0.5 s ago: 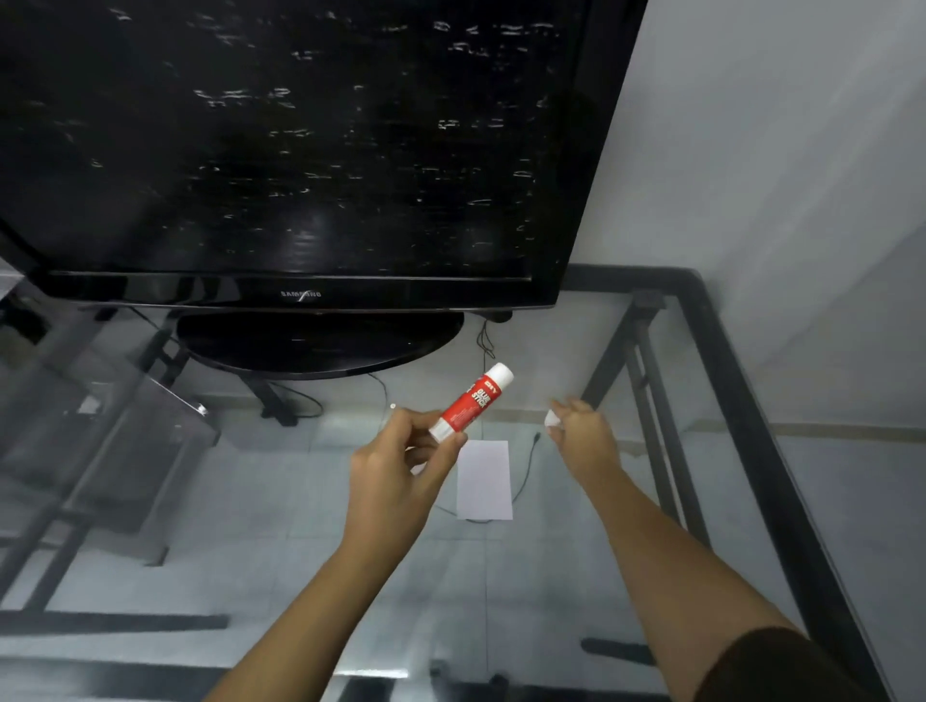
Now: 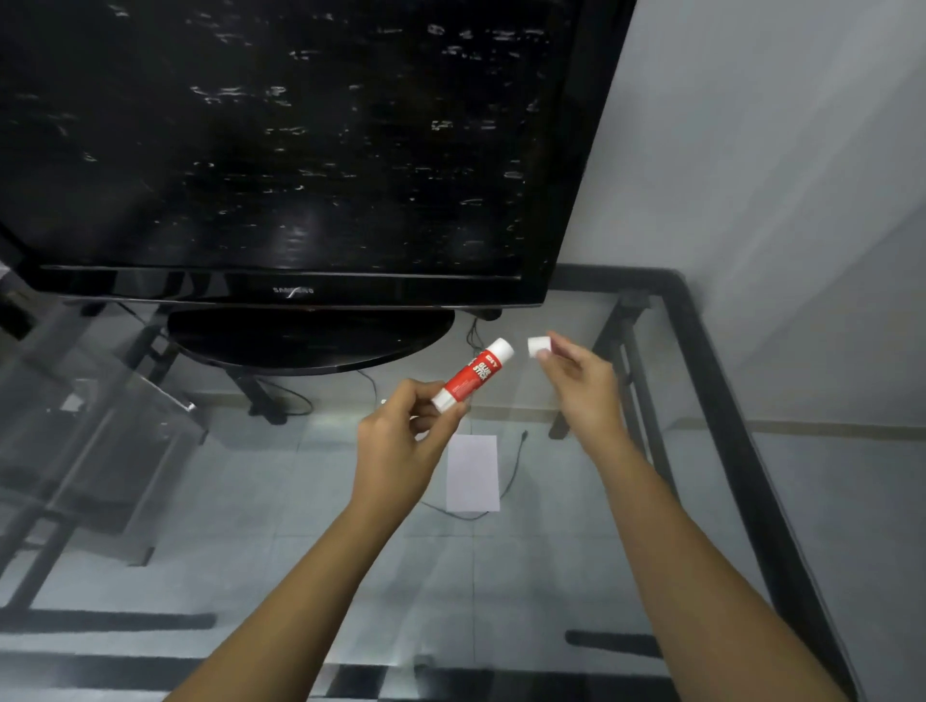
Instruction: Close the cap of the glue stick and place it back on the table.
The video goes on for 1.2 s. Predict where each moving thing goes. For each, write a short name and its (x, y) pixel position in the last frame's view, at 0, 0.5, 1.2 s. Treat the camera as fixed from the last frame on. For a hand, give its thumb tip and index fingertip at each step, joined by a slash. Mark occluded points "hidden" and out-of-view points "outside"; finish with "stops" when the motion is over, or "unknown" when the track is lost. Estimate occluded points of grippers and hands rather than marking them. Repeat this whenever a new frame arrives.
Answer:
red and white glue stick: (472, 375) (495, 369) (479, 365)
left hand: (465, 408)/(446, 395) (471, 409)/(459, 379) (467, 394)/(457, 374)
right hand: (536, 354)/(545, 334) (553, 355)/(556, 320) (499, 360)/(502, 334)

